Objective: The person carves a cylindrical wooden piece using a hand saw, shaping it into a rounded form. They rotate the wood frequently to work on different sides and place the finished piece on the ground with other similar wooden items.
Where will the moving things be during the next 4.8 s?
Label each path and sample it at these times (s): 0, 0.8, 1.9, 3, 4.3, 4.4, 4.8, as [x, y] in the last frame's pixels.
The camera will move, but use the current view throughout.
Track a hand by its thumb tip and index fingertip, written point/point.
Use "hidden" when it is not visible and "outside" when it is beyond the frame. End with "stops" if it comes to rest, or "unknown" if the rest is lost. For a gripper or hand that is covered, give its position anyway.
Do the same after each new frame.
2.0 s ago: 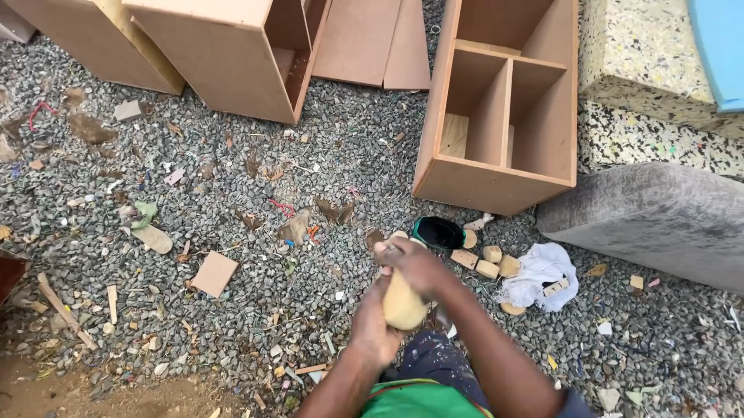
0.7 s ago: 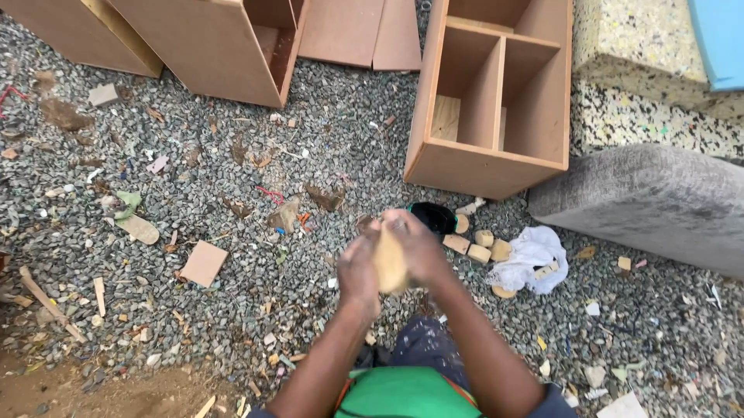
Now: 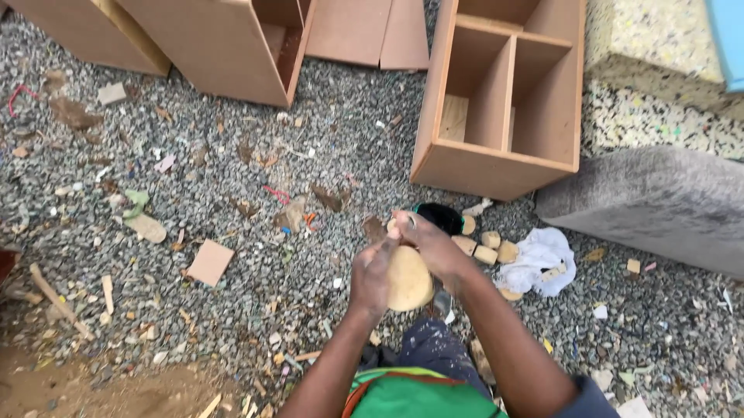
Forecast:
round wooden block: [407, 279] [405, 259] [419, 267] [377, 245] [406, 263] stops
folded gray sandpaper: hidden hidden [448, 217] hidden [425, 218] [385, 252] [416, 248]
left hand: [396, 231]/[412, 250] [396, 232]/[409, 239] [407, 248]/[432, 242] [373, 227]/[392, 227] [394, 230]/[409, 237] [390, 233]/[401, 236] [397, 234]/[418, 242]
right hand: [399, 220]/[391, 214] [407, 232]/[406, 239] [435, 208]/[444, 184] [381, 227]/[379, 191] [416, 203]/[429, 176] [372, 254]/[378, 203] [397, 241]/[396, 203]

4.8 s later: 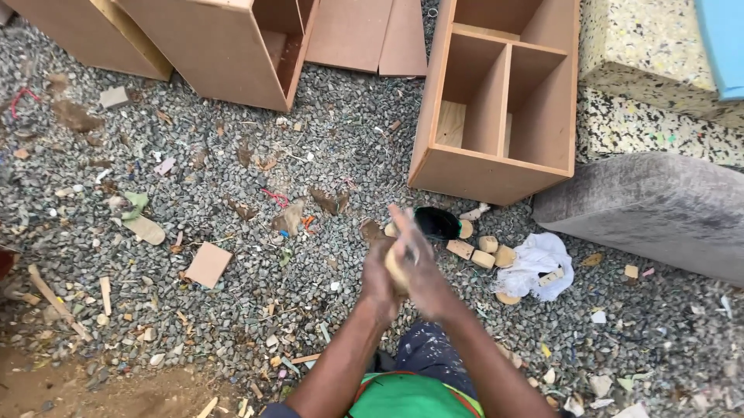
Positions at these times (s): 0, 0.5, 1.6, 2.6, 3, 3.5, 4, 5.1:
round wooden block: [395, 267] [407, 277] [439, 277] [456, 267] [497, 244] [517, 274] [478, 280] [434, 264]
folded gray sandpaper: [409, 248] [423, 239] [463, 268] [509, 252] [567, 219] [544, 233] [508, 285] [446, 266]
left hand: [391, 235]/[412, 244] [396, 246]/[412, 251] [431, 251]/[441, 243] [442, 241]/[452, 247] [478, 228]/[479, 227] [508, 247]/[516, 245] [473, 269]/[460, 267] [428, 258]/[420, 257]
right hand: [390, 242]/[390, 204] [405, 233]/[411, 202] [474, 231]/[461, 229] [538, 240]/[551, 232] [566, 212]/[568, 203] [573, 251]/[531, 215] [500, 283]/[498, 278] [448, 270]/[443, 258]

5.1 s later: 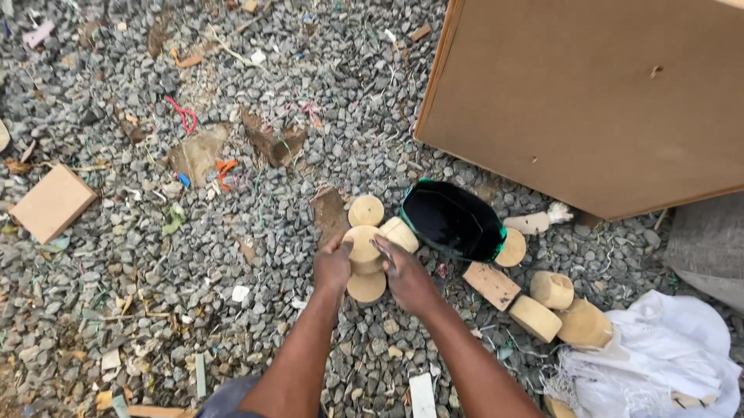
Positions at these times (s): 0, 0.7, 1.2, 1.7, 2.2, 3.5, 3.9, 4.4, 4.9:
round wooden block: [364, 248] [330, 240] [288, 242] stops
round wooden block: [535, 318] [535, 318] [535, 318] [492, 291] [481, 331] hidden [228, 340] [186, 342] [174, 389]
folded gray sandpaper: [382, 252] [383, 248] [471, 266] [478, 275] [442, 284] hidden [320, 233] [273, 281] [307, 247]
left hand: [352, 237]/[344, 234] [348, 242]/[315, 236] [444, 285]/[435, 266] [448, 265]/[445, 257] [405, 252]/[428, 267] [288, 276]/[306, 264] [282, 252]/[273, 241] [266, 249]/[278, 257] [310, 253]/[305, 255]
right hand: [386, 260]/[379, 236] [387, 263]/[376, 237] [466, 263]/[483, 254] [486, 266]/[488, 258] [443, 270]/[434, 264] [283, 254]/[288, 214] [304, 233]/[311, 205] [262, 289]/[265, 247] [312, 243]/[300, 251]

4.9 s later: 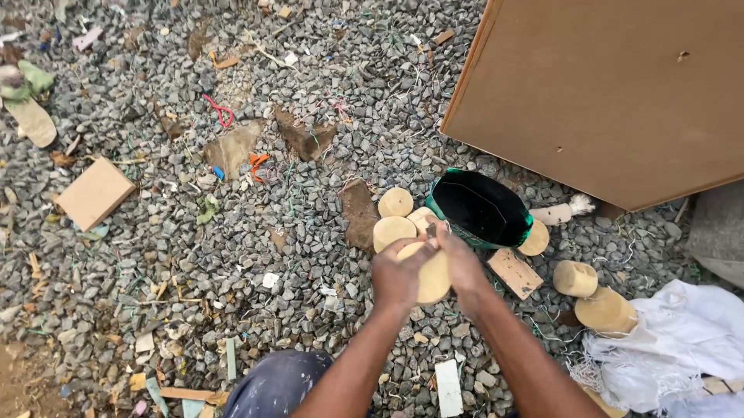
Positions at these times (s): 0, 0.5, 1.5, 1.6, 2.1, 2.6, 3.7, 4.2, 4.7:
round wooden block: [427, 273] [407, 257] [447, 275] [433, 254] [442, 262] [451, 262] [441, 245] [425, 254] [445, 262]
folded gray sandpaper: [432, 233] hidden hidden [447, 251] hidden hidden [466, 226] [445, 241] [457, 239]
left hand: [432, 241]/[421, 243] [411, 230]/[406, 234] [457, 243]/[445, 242] [433, 236]/[427, 244] [446, 236]/[440, 236] [457, 237]/[449, 232] [436, 224]/[427, 236] [426, 234]/[424, 236] [435, 243]/[433, 239]
right hand: [442, 229]/[421, 237] [424, 231]/[424, 220] [479, 224]/[458, 221] [462, 229]/[453, 221] [459, 227]/[464, 206] [474, 217]/[448, 217] [463, 213]/[461, 206] [436, 231]/[444, 213] [477, 221]/[473, 211]

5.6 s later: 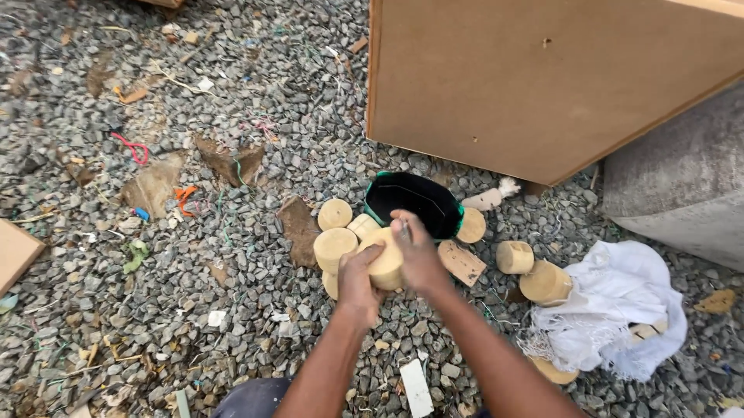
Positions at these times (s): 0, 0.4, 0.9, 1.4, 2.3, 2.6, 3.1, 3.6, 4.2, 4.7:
round wooden block: [385, 258] [394, 264] [366, 249] [386, 260] [371, 258] [374, 255] [372, 256] [367, 256] [362, 261] [396, 269]
folded gray sandpaper: [405, 236] [414, 226] hidden hidden hidden hidden hidden [391, 230] [379, 245] [403, 224]
left hand: [378, 244]/[368, 249] [395, 249]/[392, 255] [363, 245]/[363, 240] [379, 242]/[373, 236] [370, 239]/[369, 238] [374, 238]/[374, 233] [374, 241]/[365, 235] [363, 240]/[366, 241] [361, 242]/[365, 241] [385, 243]/[386, 238]
right hand: [390, 221]/[386, 214] [402, 216]/[395, 209] [358, 237]/[368, 210] [416, 207]/[405, 192] [362, 235]/[373, 219] [387, 227]/[389, 211] [393, 226]/[385, 209] [383, 216]/[389, 199] [375, 235]/[376, 214] [410, 216]/[407, 204]

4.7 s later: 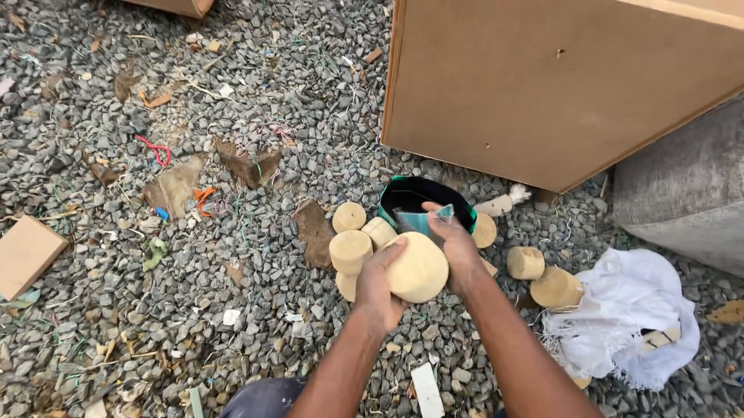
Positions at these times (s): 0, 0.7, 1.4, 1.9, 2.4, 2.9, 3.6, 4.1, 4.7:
round wooden block: [415, 267] [394, 252] [400, 255] [382, 245] [389, 231] [393, 246] [398, 268] [363, 243] [380, 245]
folded gray sandpaper: [422, 224] [420, 217] [426, 222] [397, 246] [423, 228] [378, 252] [390, 252] [398, 251] [413, 254]
left hand: [405, 241]/[405, 237] [380, 235]/[379, 234] [401, 240]/[406, 251] [378, 234]/[375, 228] [387, 236]/[364, 218] [367, 231]/[393, 238] [397, 237]/[401, 236] [344, 218]/[371, 221] [359, 215]/[380, 231]
right hand: [429, 216]/[425, 205] [411, 213]/[413, 189] [418, 215]/[412, 200] [390, 232]/[396, 209] [407, 226]/[407, 209] [372, 251]/[372, 213] [391, 222]/[391, 189] [412, 208]/[402, 219] [411, 221]/[404, 205]

